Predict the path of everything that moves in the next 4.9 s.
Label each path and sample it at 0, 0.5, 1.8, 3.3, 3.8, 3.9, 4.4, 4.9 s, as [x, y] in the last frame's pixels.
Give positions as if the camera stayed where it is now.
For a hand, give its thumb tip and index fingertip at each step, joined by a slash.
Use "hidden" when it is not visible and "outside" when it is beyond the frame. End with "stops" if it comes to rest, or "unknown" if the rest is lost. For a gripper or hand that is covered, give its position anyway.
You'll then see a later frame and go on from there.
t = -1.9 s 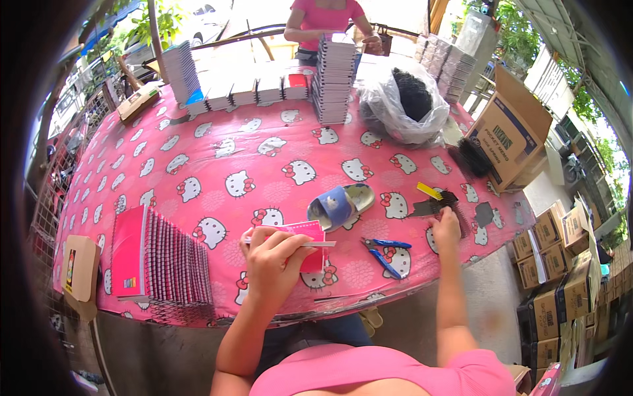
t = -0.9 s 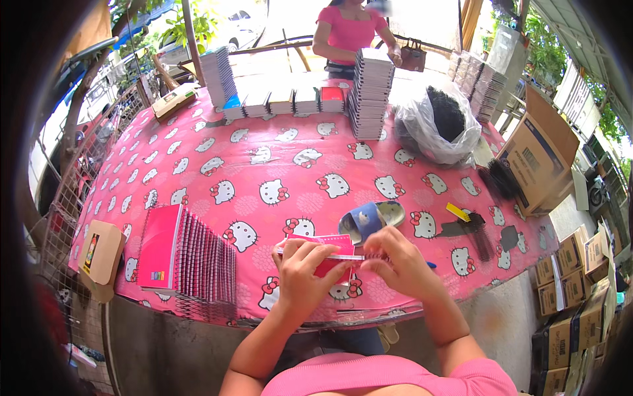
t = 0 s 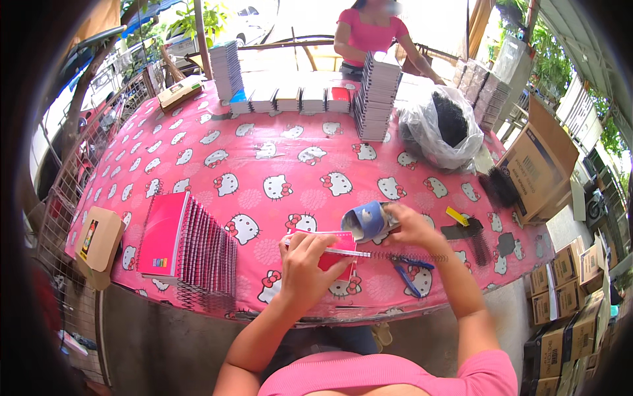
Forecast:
blue slide sandal: [372, 221] [416, 212] [359, 213] stops
pink notebook: [329, 257] [330, 253] [325, 254] [204, 258] [162, 238] stops
pink notebook: [339, 241] [339, 241] [339, 241] [339, 241] [339, 241] [339, 241] [339, 241] [330, 249]
black spiral coil: [401, 257] [388, 254] [336, 248] hidden [179, 247] [178, 246] [179, 239] [179, 239]
left hand: [349, 259]/[337, 248] [347, 252]/[334, 236] [304, 255]/[300, 239] [148, 321]/[130, 298] [134, 260]/[144, 253] [136, 261]/[140, 257] outside/[116, 381] [289, 248]/[269, 227]
right hand: [386, 227]/[388, 204] [383, 227]/[384, 214] [381, 212]/[389, 183] [213, 228]/[197, 191] [167, 192]/[169, 185] [166, 193]/[171, 189] [308, 228]/[319, 210] [344, 245]/[353, 237]

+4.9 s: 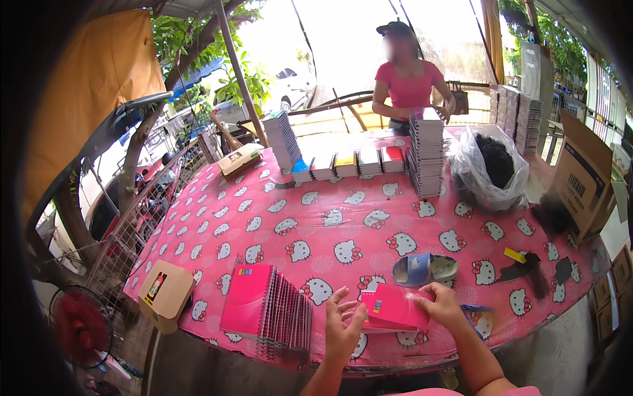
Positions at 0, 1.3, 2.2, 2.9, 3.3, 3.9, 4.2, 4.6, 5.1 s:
blue slide sandal: [424, 269] [424, 269] [424, 269] [424, 269] [424, 269] [425, 270] [425, 259] [469, 271] [401, 276]
black spiral coil: hidden hidden [441, 297] [433, 301] [433, 301] [447, 306] [445, 303] [439, 300] [404, 300]
left hand: [364, 306]/[345, 289] [398, 297]/[397, 295] [405, 303]/[397, 298] [405, 307]/[402, 296] [406, 307]/[404, 297] [409, 309]/[406, 299] [409, 306]/[400, 296] [419, 300]/[406, 279] [373, 304]/[366, 292]
right hand: [413, 299]/[421, 291] [525, 272]/[535, 263] [433, 302]/[433, 291] [420, 307]/[427, 297] [414, 305]/[423, 293] [438, 282]/[443, 264] [435, 276]/[440, 256] [449, 286]/[442, 269] [421, 288]/[408, 271]

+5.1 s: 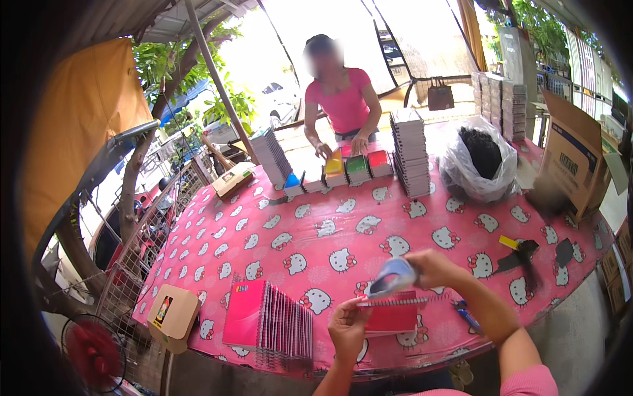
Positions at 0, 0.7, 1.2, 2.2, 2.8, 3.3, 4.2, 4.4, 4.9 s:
blue slide sandal: [394, 278] [420, 273] stops
pink notebook: [389, 311] [384, 310] [386, 315] [248, 315] [238, 312] stops
pink notebook: [394, 326] [394, 326] [394, 326] [394, 326] [394, 326] [406, 294] [397, 298] [391, 300] [387, 303]
black spiral coil: [398, 302] [390, 301] [381, 303] [216, 303] [221, 312] [221, 312] hidden hidden hidden
black spiral coil: hidden hidden hidden hidden hidden hidden [524, 255] [476, 270] [433, 299]
left hand: [369, 309]/[360, 298] [367, 310]/[362, 301] [376, 311]/[374, 303] [219, 351]/[206, 334] [202, 368]/[179, 350] [357, 314]/[329, 292] [398, 305]/[398, 299] stops
right hand: [415, 288]/[401, 273] [411, 297]/[409, 268] [380, 311]/[380, 302] [254, 286]/[255, 265] [359, 284]/[364, 262] [428, 290]/[436, 280] [520, 250]/[521, 244] [466, 274]/[461, 269] [421, 307]/[418, 297]

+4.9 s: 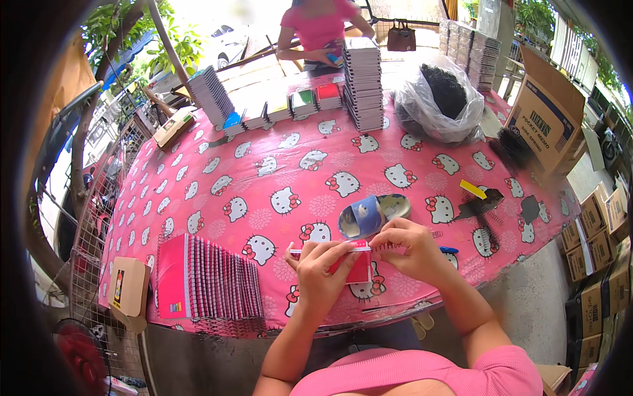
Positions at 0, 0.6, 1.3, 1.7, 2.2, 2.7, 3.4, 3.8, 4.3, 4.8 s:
blue slide sandal: [374, 214] [374, 214] [374, 214] [374, 214] [374, 214] [374, 199] [353, 219] [335, 222] [380, 211] [382, 211]
blue-handled cutting pliers: [448, 251] [448, 251] [448, 251] [448, 251] [448, 251] [448, 251] [448, 251] [448, 251] [448, 251] [374, 291]
pink notebook: [334, 255] [334, 256] [333, 256] [335, 257] [335, 258] [338, 262] [345, 264] [342, 264] [329, 257] [336, 255]
black spiral coil: [391, 246] [382, 249] [378, 250] [376, 252] [375, 254] [397, 253] [362, 251] [351, 251] [328, 249] [351, 257]
left hand: [355, 256]/[350, 246] [358, 253]/[352, 245] [353, 256]/[351, 246] [356, 257]/[347, 237] [355, 261]/[346, 242] [355, 259]/[342, 245] [330, 260]/[314, 249] [312, 267]/[304, 253] [321, 263]/[307, 261] [348, 280]/[338, 278]
right hand: [377, 255]/[373, 243] [371, 253]/[373, 244] [363, 255]/[368, 241] [363, 254]/[368, 248] [360, 259]/[361, 248] [387, 210]/[390, 191] [371, 228]/[363, 210] [351, 231]/[344, 211] [406, 228]/[408, 199] [376, 304]/[377, 278]

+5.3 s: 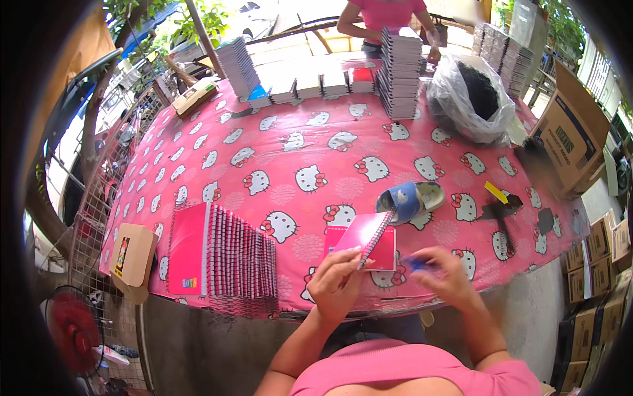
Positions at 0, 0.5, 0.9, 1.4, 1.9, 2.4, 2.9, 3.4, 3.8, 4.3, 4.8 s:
blue slide sandal: [410, 201] [410, 201] [410, 201] [410, 201] [410, 201] [410, 201] [410, 201] [410, 201] [410, 201] [438, 215] [383, 200]
blue-handled cutting pliers: [417, 264] [457, 244] stops
pink notebook: [362, 238] [216, 229] [191, 248] [186, 249] stops
pink notebook: [380, 254] [380, 254] [380, 254] [380, 241] [359, 237] [361, 237] [361, 239] stops
black spiral coil: [376, 239] [257, 233] [214, 253] [205, 249] stops
black spiral coil: hidden hidden hidden hidden hidden [495, 206] [416, 237] [408, 239] [408, 239] [422, 243] [391, 235]
left hand: [361, 262]/[357, 259] [164, 373]/[132, 335] [160, 282]/[165, 265] [313, 269]/[280, 238] [368, 241]/[365, 232] [379, 236]/[370, 227] [380, 241]/[373, 233] [376, 244]/[371, 233] [374, 246]/[369, 232] [388, 242]/[370, 226] [351, 235]/[338, 221]
right hand: [414, 274]/[415, 256] [243, 209]/[244, 139] [201, 206]/[200, 179] [401, 236]/[411, 223] [394, 243]/[402, 230] [485, 198]/[483, 189] [409, 235]/[401, 230] [390, 242]/[398, 229] [402, 227]/[403, 211] [419, 224]/[419, 201] [403, 203]/[394, 184]

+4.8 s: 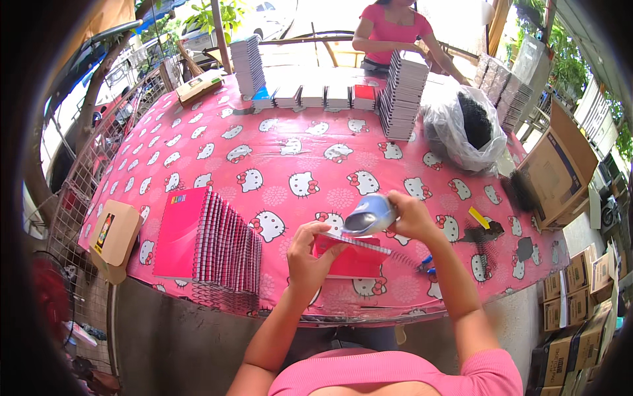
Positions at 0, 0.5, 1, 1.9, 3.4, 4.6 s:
blue slide sandal: [371, 216] [370, 204] [388, 222] stops
pink notebook: [350, 252] [348, 249] [342, 250] [174, 242] [176, 231] [176, 231]
pink notebook: [354, 268] [354, 268] [354, 268] [354, 268] [338, 249] [345, 251]
black spiral coil: [376, 248] [350, 238] [358, 251] [135, 219] hidden hidden
black spiral coil: hidden hidden hidden hidden [429, 240] [395, 252]
left hand: [337, 245]/[327, 230] [319, 249]/[315, 234] [350, 269]/[345, 255] [122, 280]/[139, 296] [367, 257]/[366, 251] [362, 252]/[360, 241]
right hand: [389, 222]/[382, 203] [392, 213]/[391, 196] [432, 288]/[433, 262] [411, 272]/[419, 258] [422, 244]/[421, 228] [384, 250]/[389, 244]

